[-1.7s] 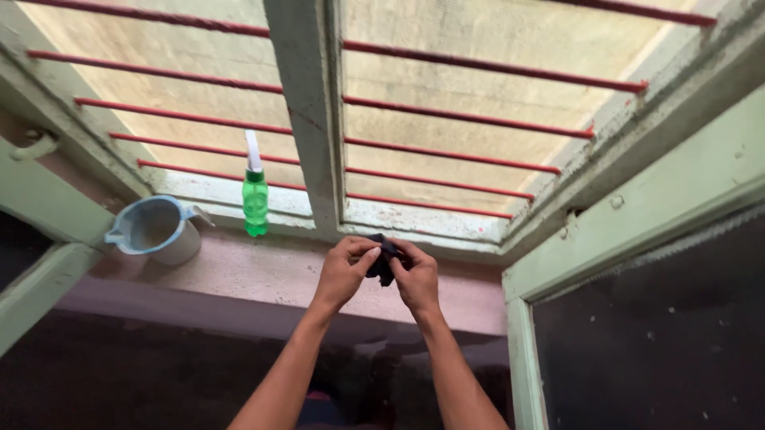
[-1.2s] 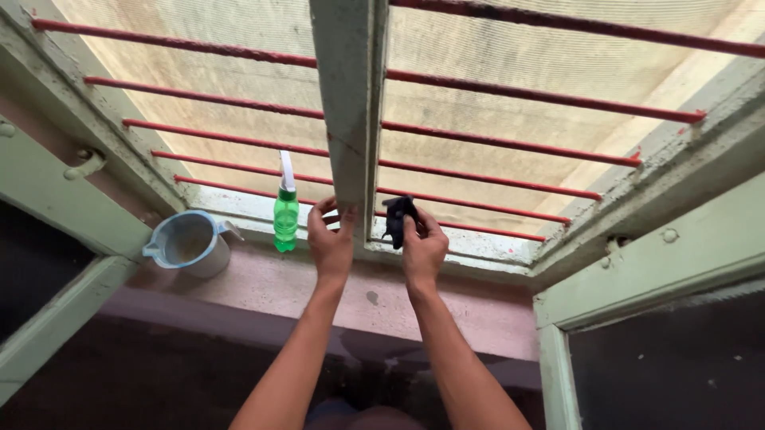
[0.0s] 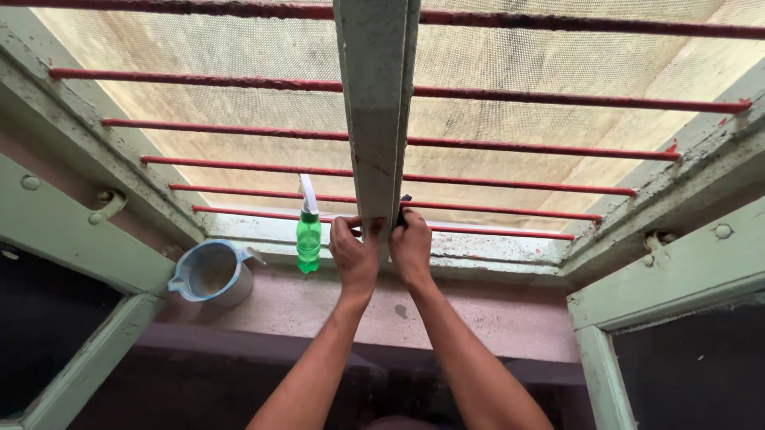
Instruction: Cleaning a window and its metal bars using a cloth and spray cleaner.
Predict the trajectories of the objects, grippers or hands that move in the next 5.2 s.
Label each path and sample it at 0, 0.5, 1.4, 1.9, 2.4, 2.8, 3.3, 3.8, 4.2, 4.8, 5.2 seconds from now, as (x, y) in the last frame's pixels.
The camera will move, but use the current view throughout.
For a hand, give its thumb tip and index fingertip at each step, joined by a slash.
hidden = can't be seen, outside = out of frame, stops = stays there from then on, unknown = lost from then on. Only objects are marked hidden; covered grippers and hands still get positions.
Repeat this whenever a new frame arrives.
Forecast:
dark navy cloth: (403, 210) (400, 209) (395, 254) (401, 236) (402, 244) (401, 255) (403, 249) (425, 240) (432, 236) (423, 228) (447, 245)
left hand: (382, 217)/(360, 225) (373, 222)/(365, 223) (374, 226)/(362, 221) (377, 228)/(362, 233) (375, 231)/(362, 234) (377, 230)/(363, 234) (378, 230)/(364, 233) (377, 231)/(361, 236) (378, 231)/(361, 237) (382, 237)/(369, 251) (394, 240)/(386, 251)
right hand: (404, 226)/(399, 215) (393, 225)/(404, 198) (397, 264)/(401, 247) (403, 246)/(399, 229) (401, 252)/(399, 239) (399, 268)/(403, 252) (408, 280)/(402, 261) (426, 260)/(424, 239) (408, 258)/(423, 231) (408, 245)/(409, 223) (451, 265)/(444, 245)

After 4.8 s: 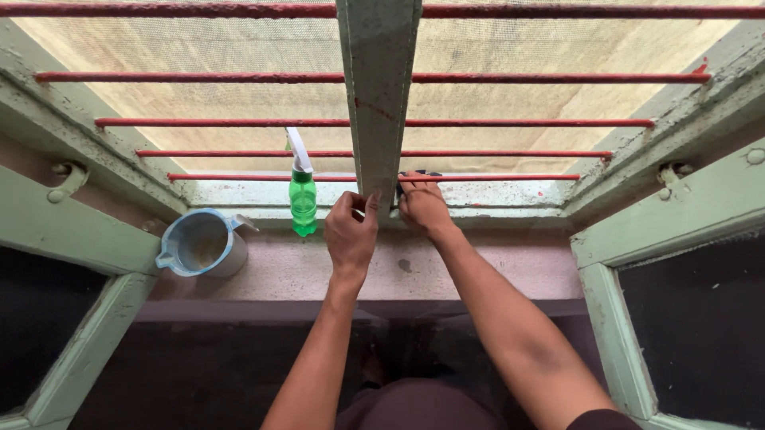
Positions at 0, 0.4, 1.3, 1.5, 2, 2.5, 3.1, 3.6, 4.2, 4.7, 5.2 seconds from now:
dark navy cloth: (417, 182) (444, 197) (408, 180) (412, 181) (460, 179) (571, 174) (568, 171) (579, 172) (574, 157) (575, 153) (572, 160)
left hand: (379, 193)/(365, 209) (391, 195)/(383, 208) (419, 199)/(409, 214) (427, 194)/(422, 212) (456, 185)/(452, 173) (503, 190)/(508, 162) (518, 189)/(522, 169) (508, 181)/(507, 179) (489, 176)/(483, 178) stops
right hand: (403, 200)/(402, 177) (450, 218)/(441, 197) (409, 192)/(412, 180) (414, 197)/(419, 180) (475, 184)/(468, 173) (574, 181)/(572, 166) (573, 182)/(576, 163) (584, 185)/(579, 171) (569, 181)/(572, 168) (563, 193)/(574, 159) (549, 189)/(567, 163)

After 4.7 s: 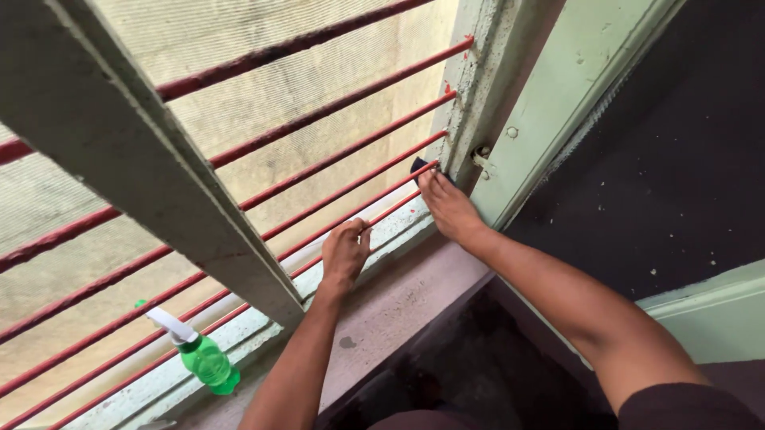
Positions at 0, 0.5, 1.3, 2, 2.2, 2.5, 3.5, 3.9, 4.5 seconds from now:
dark navy cloth: (423, 170) (425, 174) (430, 195) (411, 191) (409, 190) (408, 195) (410, 229) (442, 215) (454, 177)
right hand: (434, 204)/(425, 174) (424, 205)/(422, 178) (445, 227)/(440, 198) (428, 221)/(416, 193) (422, 224)/(408, 197) (413, 220)/(403, 208) (415, 243)/(407, 233) (438, 223)/(447, 210) (429, 182)/(465, 172)

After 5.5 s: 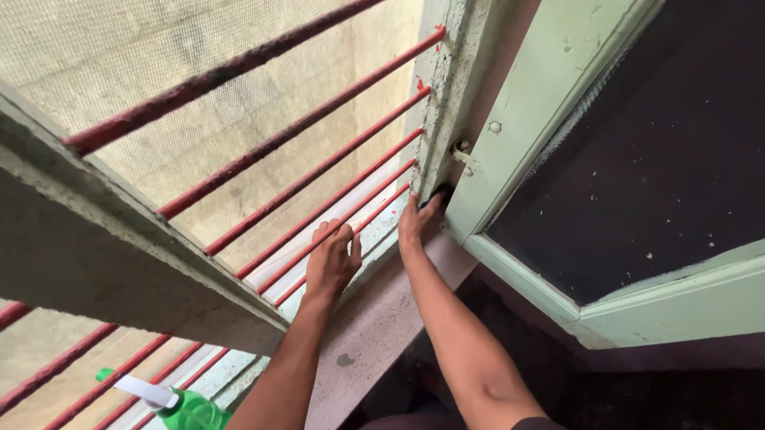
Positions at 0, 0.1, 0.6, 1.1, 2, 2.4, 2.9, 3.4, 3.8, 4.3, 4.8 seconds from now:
dark navy cloth: (436, 198) (435, 194) (440, 175) (418, 216) (428, 174) (424, 196) (405, 214) (392, 237) (407, 215) (403, 223) (431, 209)
right hand: (414, 191)/(442, 190) (411, 187)/(443, 184) (404, 184)/(444, 171) (402, 210)/(429, 209) (402, 206)/(413, 177) (385, 226)/(409, 200) (393, 234)/(395, 213) (398, 240)/(402, 225) (398, 219)/(423, 211) (382, 234)/(407, 219) (420, 213)/(434, 211)

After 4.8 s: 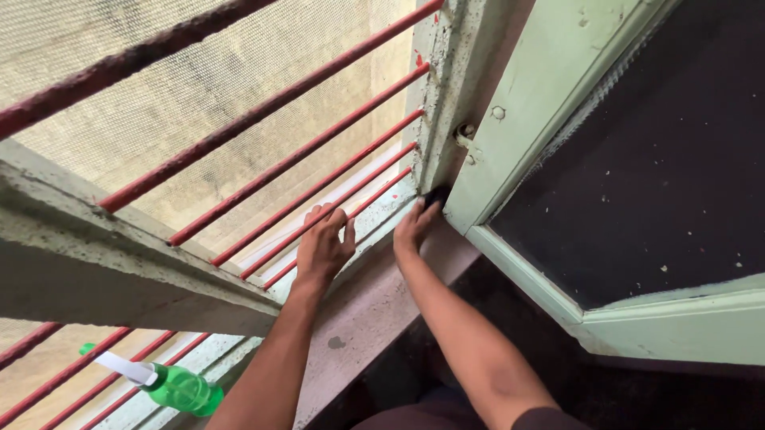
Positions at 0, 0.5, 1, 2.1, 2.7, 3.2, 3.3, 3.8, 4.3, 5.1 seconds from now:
dark navy cloth: (435, 197) (423, 213) (383, 249) (361, 256) (391, 237) (372, 248) (361, 257) (317, 289) (282, 289) (292, 289)
left hand: (351, 223)/(341, 227) (351, 223)/(342, 229) (352, 224)/(344, 230) (339, 292)/(338, 271) (300, 290)/(305, 291) (281, 313)/(299, 319) (275, 318)/(294, 324) (258, 327)/(281, 332) (248, 337)/(280, 339) (254, 331)/(285, 333)
right hand: (423, 201)/(439, 199) (405, 206)/(430, 211) (369, 254)/(383, 246) (346, 287)/(353, 256) (392, 242)/(409, 225) (339, 253)/(369, 235) (326, 263)/(358, 246) (285, 292)/(302, 279) (283, 292)/(279, 276) (302, 304)/(285, 285)

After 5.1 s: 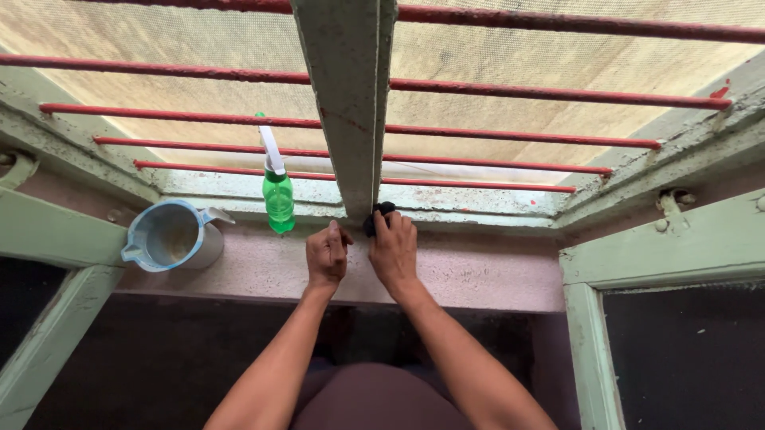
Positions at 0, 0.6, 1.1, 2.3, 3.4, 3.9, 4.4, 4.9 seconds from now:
dark navy cloth: (379, 217) (393, 220) (381, 220) (388, 178) (380, 188) (376, 166) (391, 196) (389, 161)
left hand: (333, 222)/(349, 243) (342, 215)/(358, 237) (340, 215)/(358, 236) (363, 184)/(330, 189) (357, 177)/(331, 190) (336, 169)/(330, 194) (358, 169)/(332, 193) (358, 168)/(335, 196)
right hand: (377, 235)/(377, 210) (401, 233)/(388, 211) (385, 234)/(374, 218) (390, 188)/(390, 164) (377, 204)/(373, 182) (386, 180)/(385, 147) (394, 202)/(398, 176) (389, 171)/(389, 149)

